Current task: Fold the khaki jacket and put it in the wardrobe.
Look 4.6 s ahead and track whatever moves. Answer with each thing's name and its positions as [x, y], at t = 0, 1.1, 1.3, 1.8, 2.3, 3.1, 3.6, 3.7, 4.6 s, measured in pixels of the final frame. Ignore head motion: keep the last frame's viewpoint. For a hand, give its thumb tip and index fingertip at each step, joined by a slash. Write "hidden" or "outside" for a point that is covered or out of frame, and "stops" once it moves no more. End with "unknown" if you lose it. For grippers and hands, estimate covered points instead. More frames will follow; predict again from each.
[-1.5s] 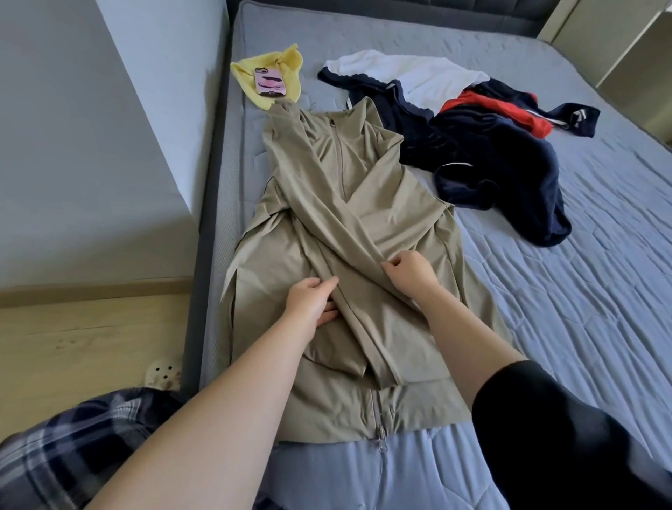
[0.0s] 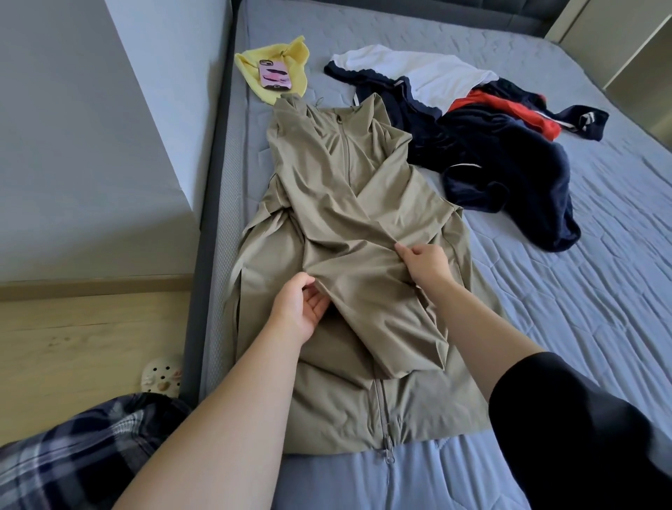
khaki jacket: [359, 268] [346, 256] [347, 249] [351, 253] [354, 256] [349, 255] [359, 267] stops
left hand: [315, 278]/[318, 277] [288, 203]/[298, 199] [229, 193]/[245, 187] [256, 208]/[261, 208] [296, 234]/[292, 236] [264, 242]/[266, 232] [278, 277]/[270, 247] [267, 289]/[254, 259] [291, 292]/[295, 251]
right hand: [397, 242]/[412, 264] [339, 212]/[354, 197] [334, 212]/[355, 200] [356, 204]/[358, 216] [338, 236]/[348, 223] [339, 236]/[351, 215] [342, 278]/[349, 251] [343, 281]/[352, 254] [350, 288]/[358, 267]

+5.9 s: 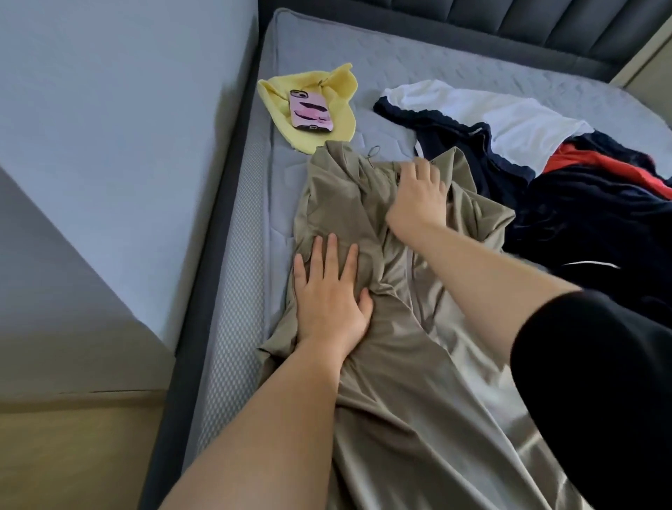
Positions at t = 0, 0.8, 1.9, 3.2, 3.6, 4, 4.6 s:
khaki jacket: [410, 326] [439, 355] outside outside outside outside outside
left hand: [365, 282]/[353, 237] [374, 326]/[394, 299] [410, 474]/[361, 419] [396, 359]/[384, 293] [347, 346]/[328, 300] [340, 234]/[359, 240] outside
right hand: [404, 205]/[405, 167] [433, 191]/[426, 186] [550, 485]/[524, 431] [452, 350]/[450, 283] [478, 358]/[468, 323] [615, 255]/[607, 252] outside

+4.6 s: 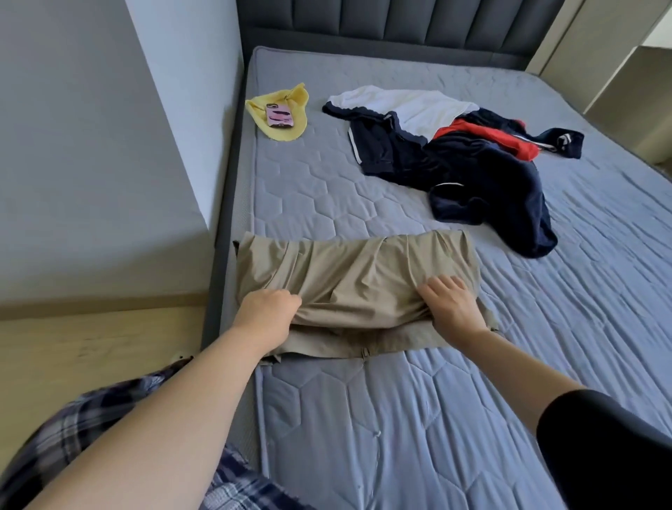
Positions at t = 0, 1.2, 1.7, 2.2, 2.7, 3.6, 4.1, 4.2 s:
khaki jacket: [359, 294] [363, 303] [355, 305] [353, 306] [351, 306] [355, 297] stops
left hand: [274, 310]/[285, 313] [214, 274]/[216, 286] [344, 293]/[344, 265] [344, 287]/[338, 261] [342, 289]/[337, 263] [317, 292]/[315, 263] [287, 286]/[282, 259] [277, 287]/[272, 261]
right hand: [440, 297]/[429, 298] [323, 278]/[330, 255] [379, 263]/[382, 248] [471, 248]/[468, 253] [481, 254]/[477, 265] [395, 288]/[402, 269] [346, 286]/[353, 262] [345, 287]/[352, 262]

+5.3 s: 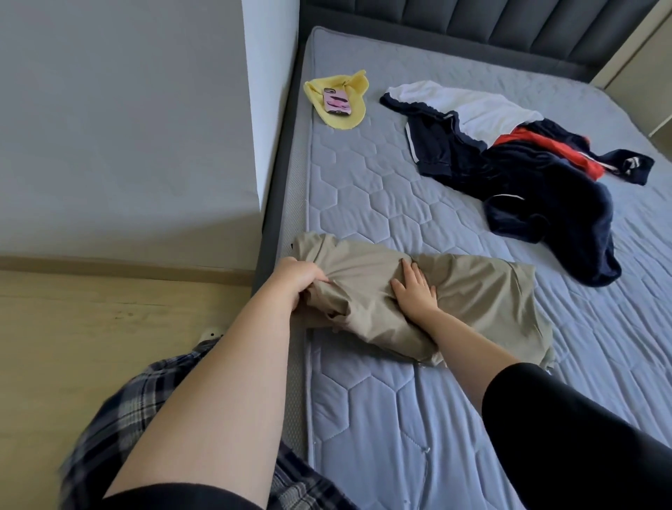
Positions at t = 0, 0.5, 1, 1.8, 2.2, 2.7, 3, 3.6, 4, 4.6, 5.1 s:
khaki jacket: [420, 305] [362, 295] [413, 312] [390, 299] [399, 313] [403, 313] [401, 315] [396, 319] stops
left hand: [334, 281]/[314, 269] [272, 232]/[268, 222] [408, 256]/[421, 251] [325, 254]/[328, 252] [380, 298]/[372, 265] [403, 313]/[395, 278] [422, 328]/[416, 291] [370, 284]/[358, 256] [358, 278]/[350, 285] [341, 249]/[342, 253] [366, 253]/[341, 253]
right hand: [394, 278]/[404, 258] [337, 256]/[341, 252] [463, 261]/[442, 269] [390, 280]/[381, 263] [443, 287]/[435, 297] [471, 269]/[468, 283] [456, 269]/[450, 288] [408, 283]/[419, 265] [390, 282]/[408, 262] [390, 286]/[404, 267] [387, 282]/[399, 264]

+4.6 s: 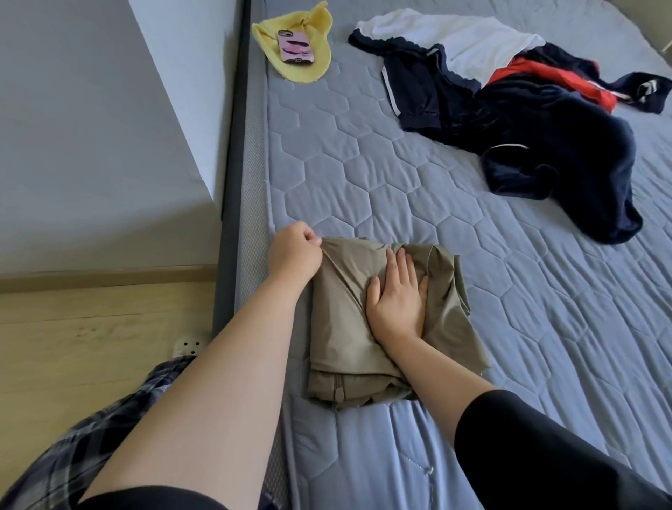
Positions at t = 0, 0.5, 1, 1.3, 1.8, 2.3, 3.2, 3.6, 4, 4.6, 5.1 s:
khaki jacket: [388, 321] [389, 321] [389, 321] [393, 316] [390, 319] [402, 322] outside hidden hidden hidden hidden
left hand: [314, 238]/[314, 243] [344, 239]/[316, 241] [402, 263]/[399, 226] [415, 314]/[405, 266] [414, 319]/[406, 271] [412, 307]/[401, 258] outside unknown
right hand: [376, 277]/[392, 249] [372, 272]/[386, 247] [439, 292]/[456, 273] [461, 272]/[452, 277] [424, 308]/[413, 316] [433, 309]/[417, 312] outside unknown

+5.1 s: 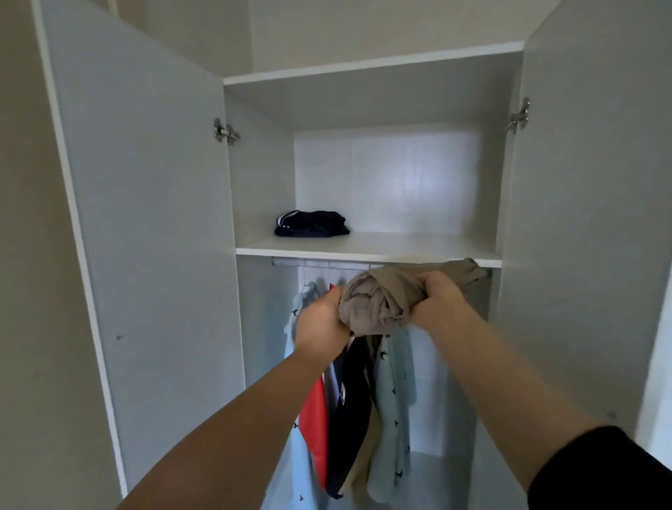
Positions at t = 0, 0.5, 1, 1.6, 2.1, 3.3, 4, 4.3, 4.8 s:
khaki jacket: [391, 297] [305, 201] [286, 232] [281, 229] [275, 230] [275, 230] hidden hidden hidden
left hand: [345, 313]/[346, 300] [271, 214]/[275, 204] [270, 233]/[274, 234] [281, 244]/[283, 228] [334, 244]/[331, 216] unknown
right hand: [408, 283]/[398, 279] [322, 197]/[324, 191] [313, 220]/[320, 212] [291, 241]/[298, 235] [355, 232]/[362, 218] unknown

